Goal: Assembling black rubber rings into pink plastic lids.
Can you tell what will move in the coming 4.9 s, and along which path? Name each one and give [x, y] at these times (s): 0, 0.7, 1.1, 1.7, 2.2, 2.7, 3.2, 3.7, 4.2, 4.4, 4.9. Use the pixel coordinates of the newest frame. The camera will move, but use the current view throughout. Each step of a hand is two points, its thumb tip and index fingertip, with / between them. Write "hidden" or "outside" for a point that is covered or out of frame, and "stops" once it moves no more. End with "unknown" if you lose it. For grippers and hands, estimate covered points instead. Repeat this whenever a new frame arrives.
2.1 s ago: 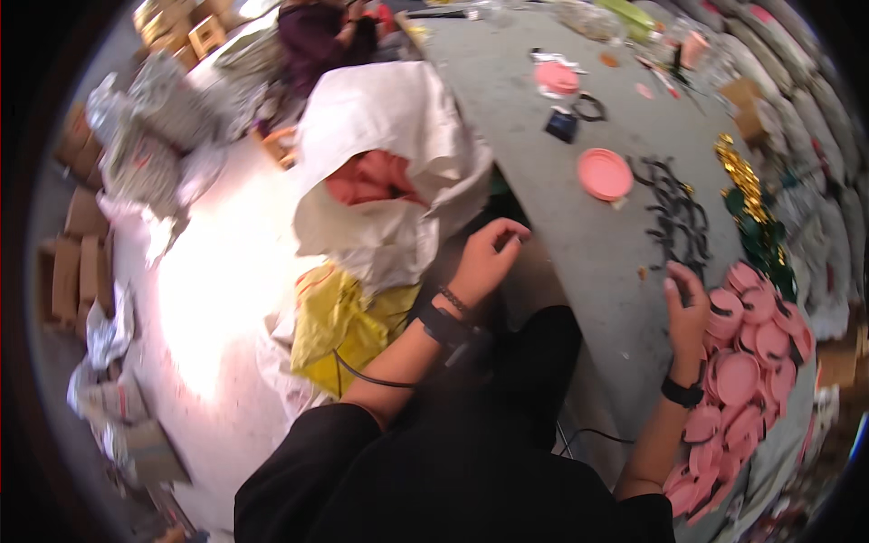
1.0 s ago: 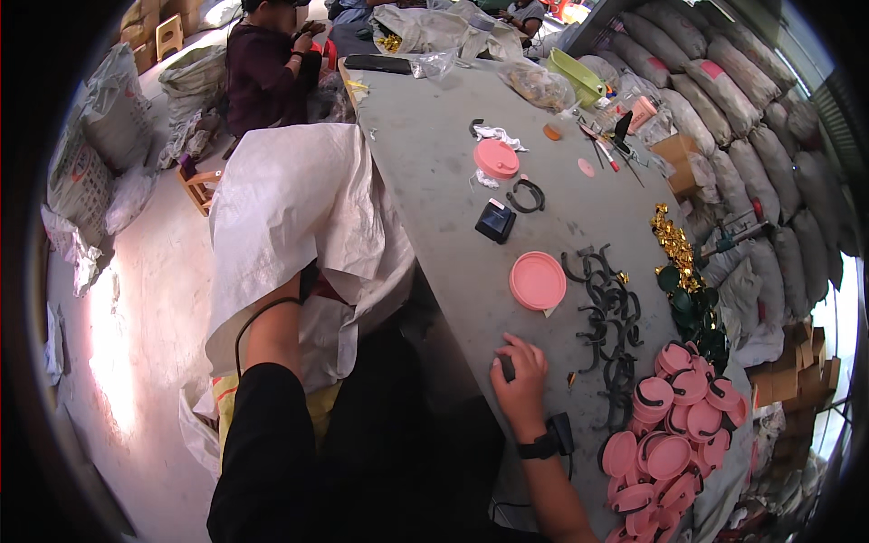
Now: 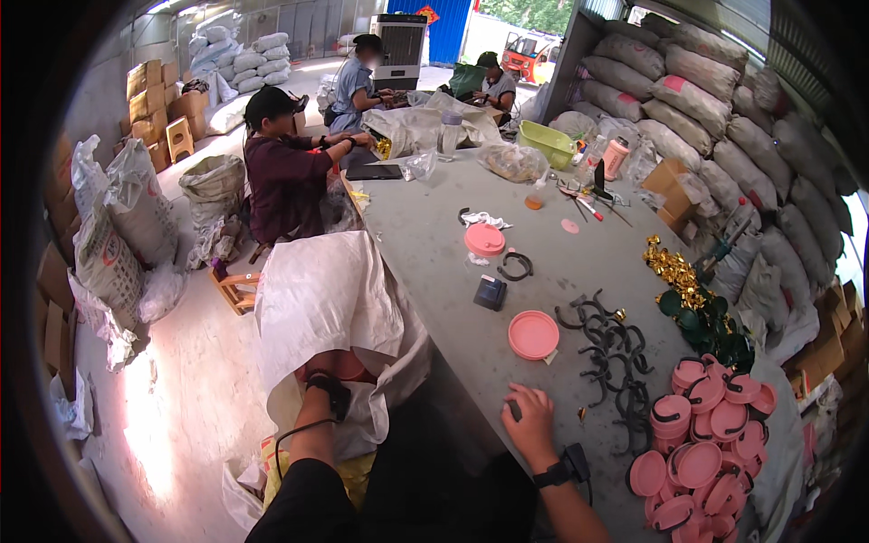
stack of pink plastic lids: hidden [333, 361] [375, 403] [575, 402] [598, 403] [598, 404] [599, 408] [655, 412] [612, 446] [611, 442] [564, 420]
short stack of pink plastic lids: hidden hidden hidden hidden hidden hidden hidden [563, 394] [536, 367] stops
pink plastic lid: hidden hidden hidden hidden hidden hidden hidden hidden [618, 439] [617, 438] [567, 416]
left hand: [335, 334]/[325, 328] [311, 350]/[294, 342] [380, 397]/[373, 382] [565, 401]/[543, 369] [576, 405]/[560, 368] [585, 447]/[569, 371] [585, 451]/[578, 377] [562, 419]/[562, 391] [598, 477]/[613, 434] [594, 473]/[609, 430] [561, 447]/[562, 403]
right hand: [507, 410]/[510, 402] [512, 405]/[514, 397] [508, 405]/[513, 393] [605, 420]/[600, 410] [634, 400]/[628, 383] [630, 392]/[624, 381] [603, 418]/[609, 381] [649, 424]/[684, 406] [580, 481]/[609, 453] [605, 474]/[644, 450] [592, 421]/[597, 399]

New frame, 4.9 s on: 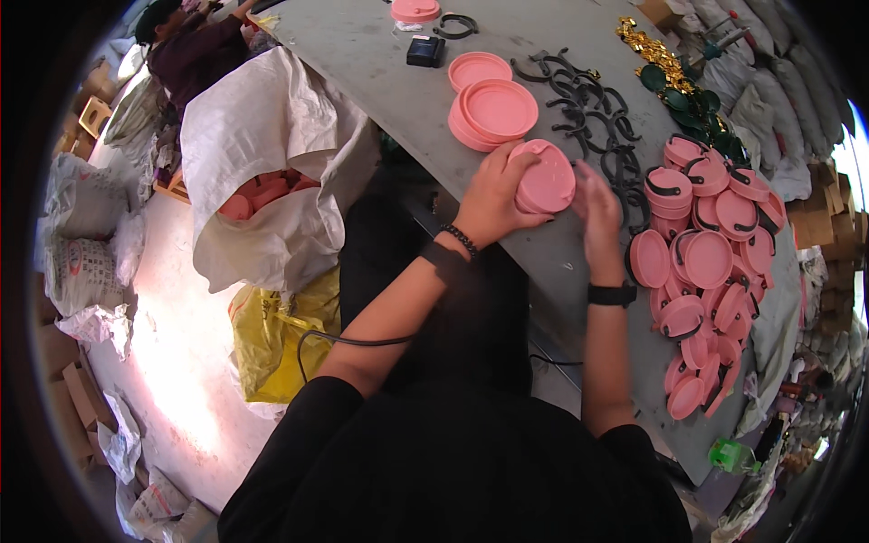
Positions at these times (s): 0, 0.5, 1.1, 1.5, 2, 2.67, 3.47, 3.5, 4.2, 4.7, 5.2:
stack of pink plastic lids: [543, 179] [545, 179] [558, 200] [555, 207] [552, 207] [554, 199] [546, 201] [545, 200] [540, 201] stops
pink plastic lid: [546, 175] [548, 174] [564, 192] [559, 194] [557, 192] [556, 186] [552, 187] stops
curved black rubber ring piece: [627, 252] [603, 182] [602, 187] [578, 194] [558, 194] [561, 197] [550, 200] [549, 199] [546, 197] [546, 197] [550, 203]
left hand: [546, 216]/[537, 157] [548, 216]/[537, 158] [559, 234]/[541, 165] [567, 229]/[558, 171] [559, 230]/[551, 172] [562, 228]/[552, 172] [552, 232]/[545, 175] [552, 231]/[544, 175] [550, 229]/[539, 174] stops
right hand: [578, 184]/[581, 161] [591, 179]/[591, 169] [591, 186]/[596, 177] [552, 199]/[564, 191] [542, 195]/[554, 191] [544, 198]/[557, 194] [534, 198]/[546, 195] [534, 198]/[546, 195] [531, 195]/[540, 191] [528, 191]/[541, 191] [530, 198]/[548, 199]

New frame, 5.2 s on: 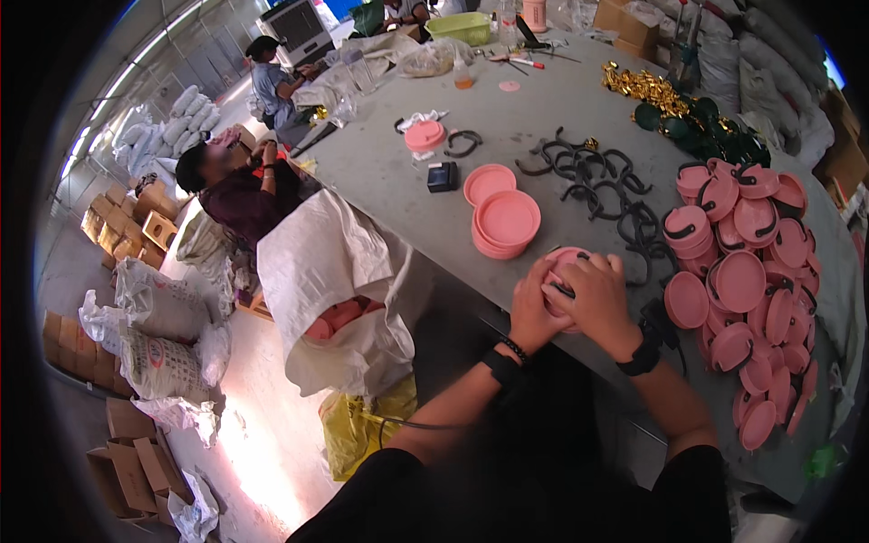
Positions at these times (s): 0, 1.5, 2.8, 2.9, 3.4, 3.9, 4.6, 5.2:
stack of pink plastic lids: [562, 285] [576, 287] [580, 284] [581, 285] [583, 278] [582, 292] [577, 298] [575, 291]
pink plastic lid: [566, 271] [564, 279] [567, 278] [568, 278] [569, 273] [571, 281] [573, 285] [741, 219]
curved black rubber ring piece: [563, 289] [592, 289] [598, 284] [598, 284] [595, 276] [575, 279] [568, 279] [720, 219]
left hand: [580, 314]/[552, 261] [593, 311]/[561, 260] [594, 311]/[563, 255] [595, 311]/[564, 256] [595, 303]/[552, 246] [595, 317]/[562, 262] [589, 316]/[555, 258] [576, 316]/[562, 275]
right hand: [548, 289]/[566, 285] [600, 259]/[611, 253] [617, 260]/[614, 247] [618, 259]/[615, 248] [587, 287]/[595, 243] [557, 261]/[570, 253] [553, 262]/[562, 251] [715, 219]/[743, 195]

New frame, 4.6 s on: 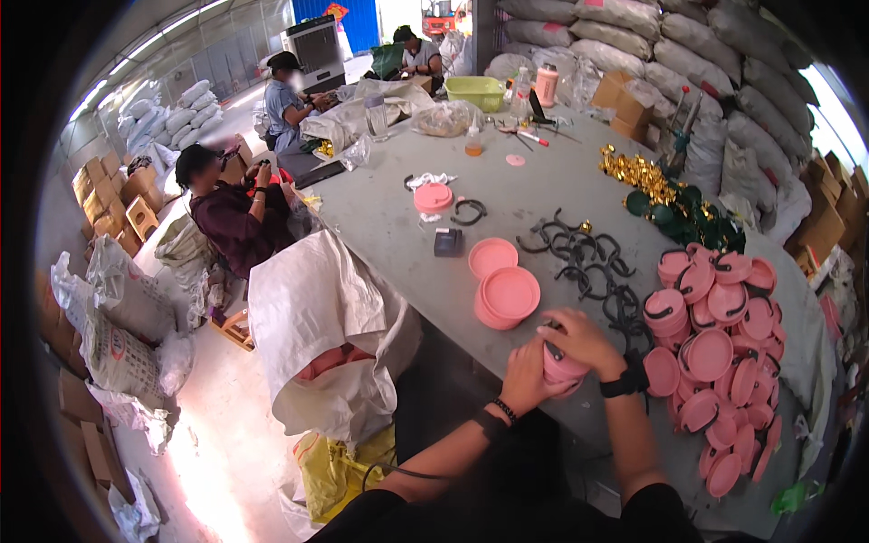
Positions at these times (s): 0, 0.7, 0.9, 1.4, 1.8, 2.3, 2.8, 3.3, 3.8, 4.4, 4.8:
stack of pink plastic lids: [562, 367] [561, 360] [564, 361] [571, 359] [557, 345] [560, 344] [560, 344] [548, 344] [542, 357] [535, 372] [560, 355]
pink plastic lid: [565, 356] [715, 298] [715, 301] [725, 302] stops
pink plastic lid: hidden [563, 354] [567, 355] [573, 353] [559, 340] [562, 339] [561, 339] [551, 339] [555, 342] [560, 346] [563, 349]
curved black rubber ring piece: [555, 349] [695, 298] [695, 300] hidden hidden hidden hidden hidden hidden hidden hidden
curved black rubber ring piece: hidden [622, 342] [622, 342] [627, 330] [599, 334] [606, 323] [583, 357] hidden hidden hidden [572, 363]
left hand: [572, 383]/[546, 330] [560, 382]/[551, 346] [563, 381]/[553, 342] [573, 383]/[560, 339] [561, 368]/[544, 326] [568, 369]/[544, 323] [564, 374]/[549, 326] [558, 369]/[544, 325] [524, 359]/[521, 325] [529, 363]/[527, 329] [561, 376]/[557, 336]
right hand: [544, 333]/[551, 323] [690, 298]/[718, 276] [678, 301]/[692, 286] [621, 332]/[626, 320] [609, 331]/[608, 320] [593, 330]/[598, 328] [557, 367]/[577, 361] [545, 361]/[554, 347] [520, 359]/[535, 358] [525, 360]/[536, 357] [572, 331]/[577, 326]

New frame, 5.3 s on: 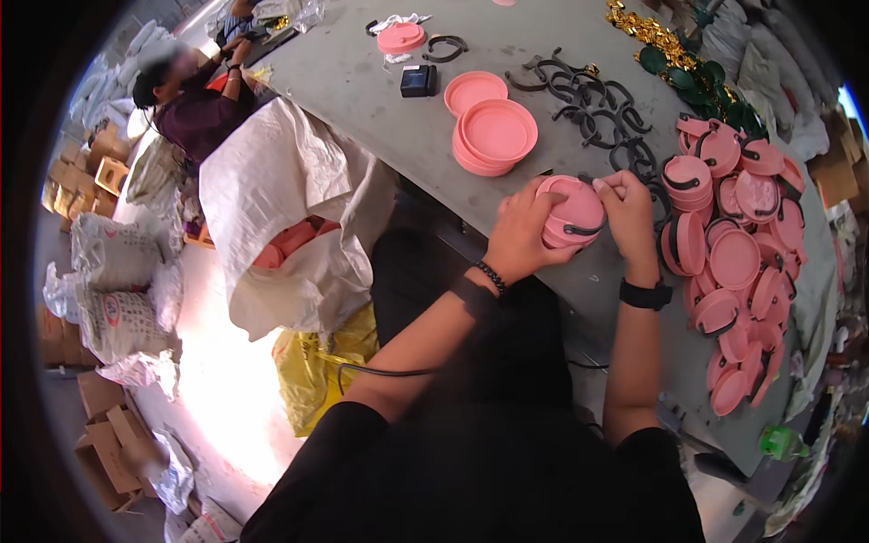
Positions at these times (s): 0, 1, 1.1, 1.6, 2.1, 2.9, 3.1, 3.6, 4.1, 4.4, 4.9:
stack of pink plastic lids: [570, 214] [574, 214] [575, 213] [576, 218] [565, 217] [559, 228] [560, 230] [558, 233] [557, 239] [565, 234] [569, 232]
pink plastic lid: [574, 208] [572, 207] [573, 206] [573, 208] [567, 210] [565, 218] [566, 221] [563, 224] [559, 226] [575, 219] [666, 207]
curved black rubber ring piece: [584, 228] [594, 228] [595, 227] [595, 228] [576, 228] [563, 224] [562, 223] [560, 224] hidden hidden hidden
left hand: [573, 247]/[560, 196] [581, 247]/[563, 200] [580, 247]/[563, 200] [584, 248]/[568, 197] [571, 249]/[560, 199] [564, 247]/[550, 189] [563, 247]/[550, 188] [561, 248]/[550, 191] [565, 253]/[559, 202] [571, 254]/[553, 194] [572, 248]/[544, 171]
right hand: [594, 184]/[598, 191] [602, 188]/[598, 181] [604, 192]/[599, 183] [606, 195]/[598, 185] [580, 166]/[567, 173] [548, 164]/[557, 182] [547, 165]/[557, 181] [545, 167]/[555, 179] [522, 177]/[534, 181] [529, 182]/[538, 176] [520, 233]/[550, 175]

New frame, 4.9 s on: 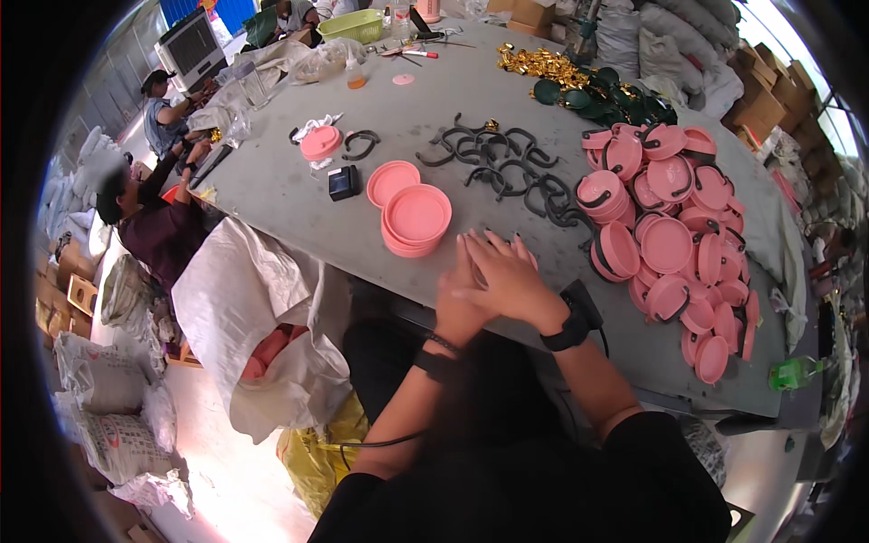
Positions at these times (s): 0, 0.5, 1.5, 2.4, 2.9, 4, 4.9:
stack of pink plastic lids: [503, 283] [506, 280] [508, 267] [489, 258] [464, 255] [395, 256] [352, 287]
pink plastic lid: [582, 231] [651, 193] [568, 155] stops
curved black rubber ring piece: hidden hidden [569, 202] [526, 266] [515, 267] [454, 251] [420, 287]
left hand: [511, 295]/[465, 238] [509, 305]/[489, 253] [519, 291]/[479, 240] [511, 285]/[454, 234] [483, 278]/[437, 242] [452, 295]/[429, 269] [409, 317]/[304, 236]
right hand: [459, 298]/[471, 239] [633, 211]/[662, 177] [566, 205]/[567, 193] [516, 274]/[519, 264] [511, 266]/[511, 262] [441, 276]/[450, 267] [387, 248]/[382, 233]

